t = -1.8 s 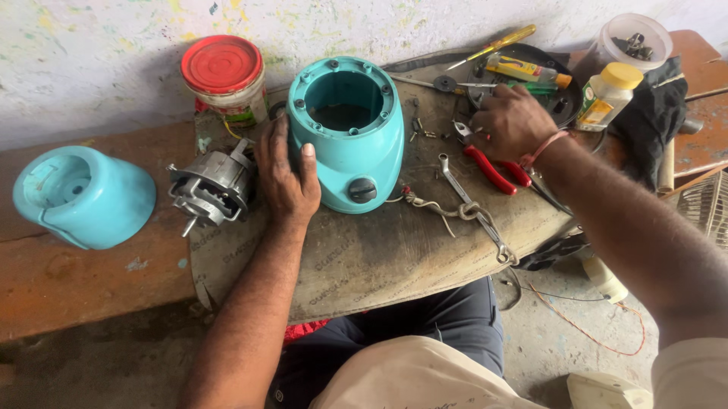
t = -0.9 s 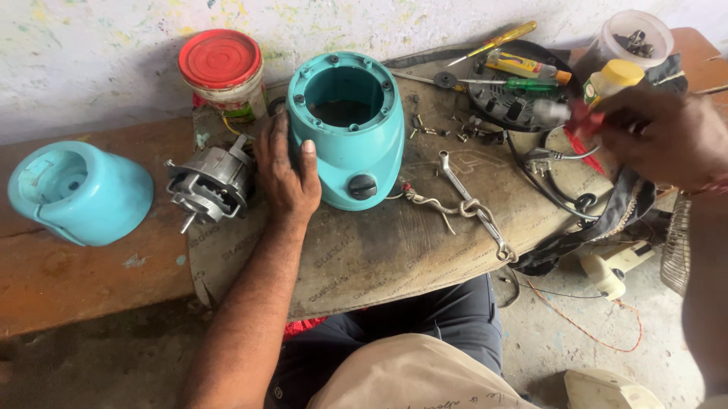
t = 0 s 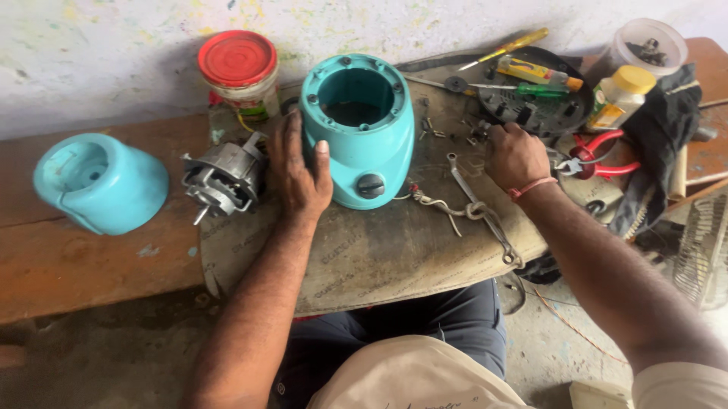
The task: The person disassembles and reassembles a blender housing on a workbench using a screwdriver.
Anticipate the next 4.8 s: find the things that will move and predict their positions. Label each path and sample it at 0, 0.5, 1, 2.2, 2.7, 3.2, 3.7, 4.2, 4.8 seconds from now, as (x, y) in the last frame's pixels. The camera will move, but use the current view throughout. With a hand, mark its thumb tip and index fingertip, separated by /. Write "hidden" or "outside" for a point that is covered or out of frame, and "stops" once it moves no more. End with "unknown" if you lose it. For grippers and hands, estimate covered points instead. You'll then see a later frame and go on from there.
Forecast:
small black rubber bushings: (482, 132) (452, 119) (380, 164) (374, 131) (356, 122) (337, 113) (320, 105) hidden hidden
left hand: (323, 143)/(295, 110) (340, 143)/(315, 112) (375, 171)/(373, 156) (370, 133)/(379, 129) (370, 140)/(371, 130) (371, 137)/(374, 124) (318, 107)/(316, 99) (325, 105)/(317, 101) (333, 101)/(324, 82)
right hand: (492, 144)/(493, 137) (458, 123)/(456, 117) (389, 168)/(387, 166) (390, 150)/(400, 106) (391, 151)/(400, 108) (487, 109)/(463, 75) (388, 164)/(415, 107) stops

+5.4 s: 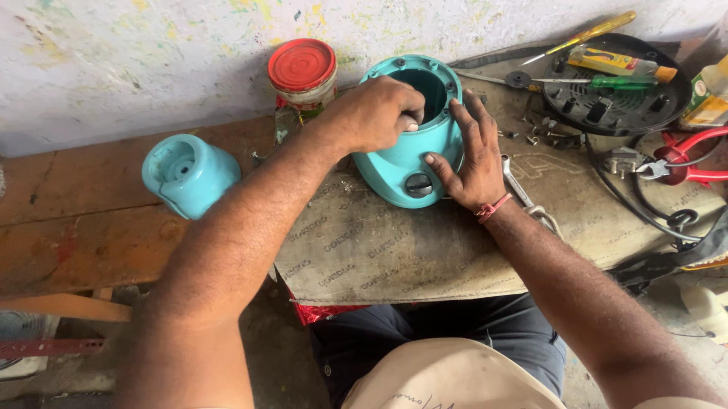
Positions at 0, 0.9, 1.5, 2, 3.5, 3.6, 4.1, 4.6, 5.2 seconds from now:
yellow-handled screwdriver: (580, 38) (591, 25) (594, 7) (520, 10) hidden (479, 28) (487, 77) (483, 96) (471, 92)
small black rubber bushings: hidden hidden (387, 72) (415, 92) (397, 106) (400, 109) hidden hidden hidden
left hand: (414, 126)/(415, 121) (405, 127)/(418, 119) (389, 72)/(390, 69) (415, 101)/(417, 89) (398, 111)/(400, 106) (400, 114)/(400, 109) (374, 133)/(372, 120) stops
right hand: (425, 158)/(457, 102) (527, 48)/(528, 37) (530, 6)/(533, 10) (430, 76)/(424, 69) unknown

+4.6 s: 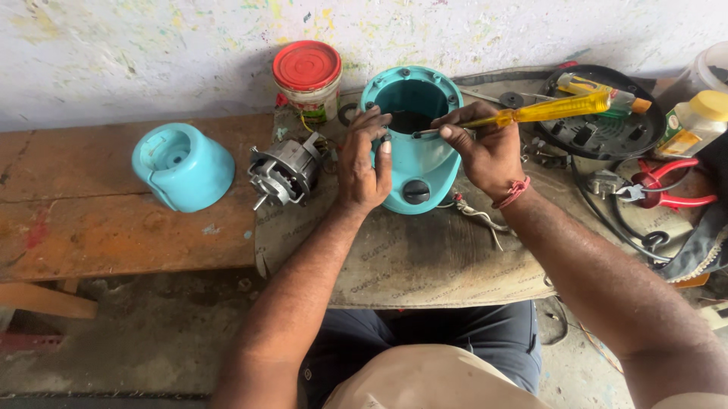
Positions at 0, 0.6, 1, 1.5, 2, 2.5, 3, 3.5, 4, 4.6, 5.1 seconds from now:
yellow-handled screwdriver: (508, 116) (498, 111) (500, 99) (399, 75) (453, 43) (380, 106) (415, 57) (509, 103) (420, 115) (489, 95) (511, 103)
right hand: (440, 130)/(445, 124) (431, 132)/(437, 124) (436, 130)/(438, 121) (399, 111)/(416, 109) (418, 95)/(428, 105) (401, 132)/(404, 124) (407, 115)/(420, 115) (447, 136)/(436, 132) (416, 129)/(428, 124) (431, 113)/(431, 115) (445, 117)/(444, 120)

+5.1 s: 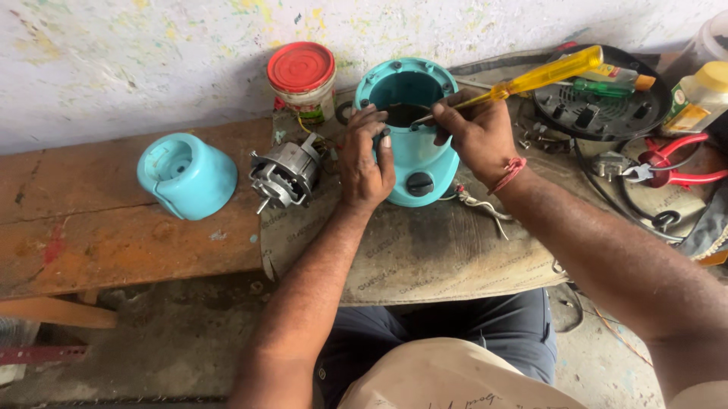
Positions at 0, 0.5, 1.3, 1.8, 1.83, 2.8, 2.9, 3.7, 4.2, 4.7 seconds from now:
yellow-handled screwdriver: (503, 90) (497, 103) (483, 329) (460, 334) (451, 333) (448, 17) (443, 25) (443, 28) stops
left hand: (386, 136)/(384, 124) (387, 135)/(384, 124) (389, 132)/(385, 119) (401, 119)/(401, 107) (404, 121)/(404, 110) (421, 121)/(426, 111) (421, 122)/(426, 111) (420, 123)/(431, 118) (423, 130)/(424, 121) (424, 129)/(424, 122)
right hand: (438, 108)/(436, 112) (433, 115)/(435, 117) (516, 334)/(515, 323) (486, 325)/(472, 310) (482, 328)/(476, 318) (449, 55)/(443, 53) (445, 61)/(442, 58) (445, 66)/(444, 58) stops

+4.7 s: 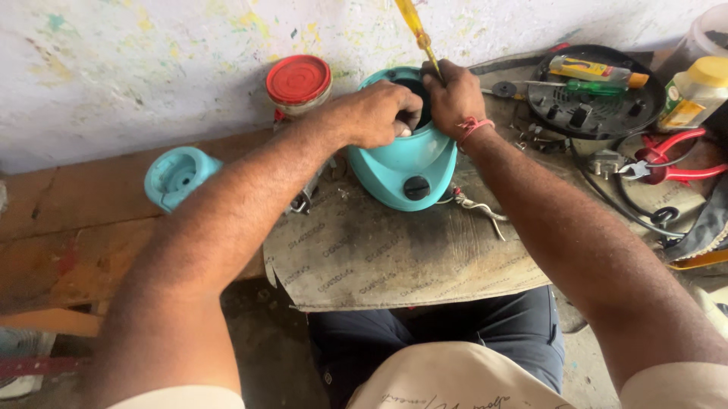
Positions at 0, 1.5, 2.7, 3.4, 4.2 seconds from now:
yellow-handled screwdriver: (423, 40) (424, 34) outside (446, 48) (434, 54)
left hand: (406, 135)/(406, 127) (387, 72)/(394, 69) (364, 54)/(361, 52) (364, 62)/(359, 60) (365, 61)/(360, 59)
right hand: (426, 75)/(426, 66) (428, 73)/(428, 67) (467, 0)/(455, 11) (410, 64)/(411, 62) (401, 67)/(403, 64)

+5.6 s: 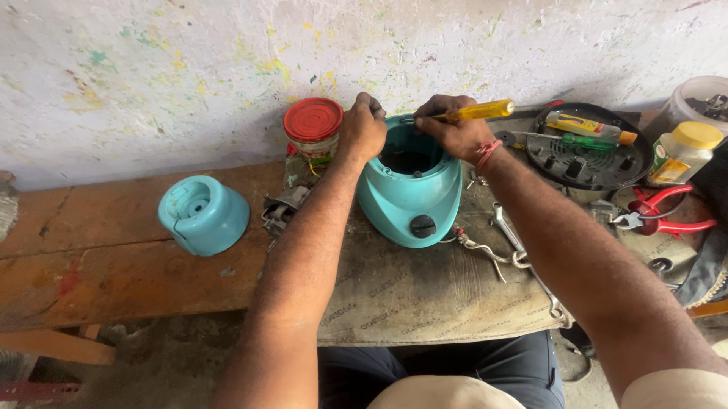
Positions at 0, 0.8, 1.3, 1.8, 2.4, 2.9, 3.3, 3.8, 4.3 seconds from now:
yellow-handled screwdriver: (455, 115) (455, 105) (389, 88) (435, 52) (414, 66) (454, 102) stops
right hand: (419, 123)/(417, 120) (420, 122)/(414, 117) (389, 106)/(407, 106) (407, 83)/(412, 95) (396, 96)/(401, 101) (416, 111)/(417, 114) stops

